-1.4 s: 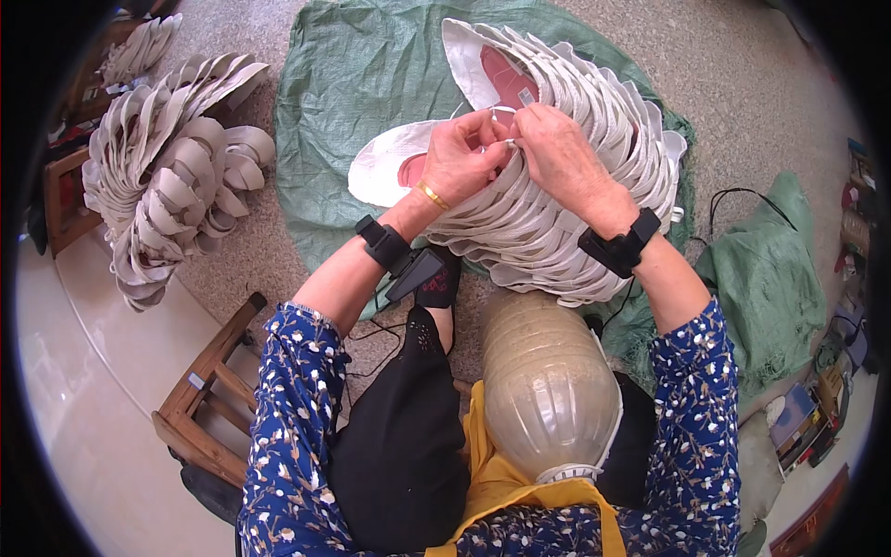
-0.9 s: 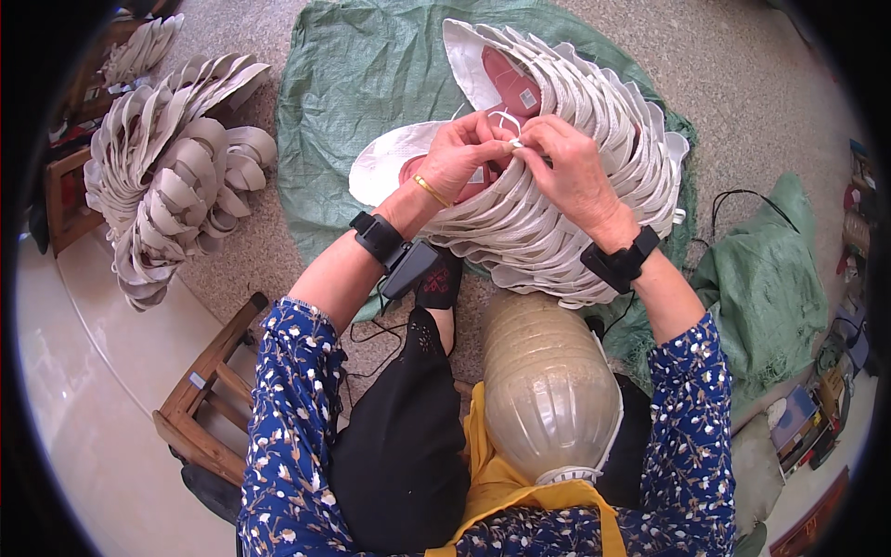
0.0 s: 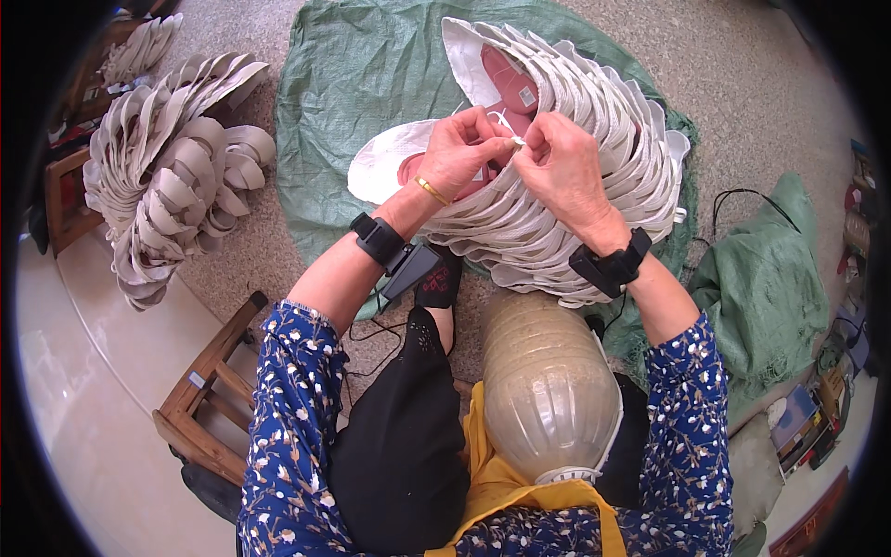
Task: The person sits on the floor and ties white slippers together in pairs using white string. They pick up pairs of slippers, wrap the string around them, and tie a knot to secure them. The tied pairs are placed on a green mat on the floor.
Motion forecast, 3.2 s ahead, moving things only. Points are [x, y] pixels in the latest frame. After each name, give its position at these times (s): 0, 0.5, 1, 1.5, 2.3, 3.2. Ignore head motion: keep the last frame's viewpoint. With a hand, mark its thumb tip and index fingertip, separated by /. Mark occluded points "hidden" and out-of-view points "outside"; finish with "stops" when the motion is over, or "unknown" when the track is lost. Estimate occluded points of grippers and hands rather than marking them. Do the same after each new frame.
bundle of stacked white slippers: [548, 173] [548, 173] [548, 173] [556, 171] [575, 180] [654, 248]
left hand: [512, 142]/[492, 144] [512, 142]/[494, 145] [495, 131]/[483, 132] [486, 132]/[466, 121] [520, 172]/[488, 151] [537, 179]/[511, 141]
right hand: [528, 146]/[541, 145] [526, 147]/[529, 148] [558, 152]/[565, 159] [611, 209]/[610, 210] [615, 232]/[611, 226] [644, 252]/[649, 226]

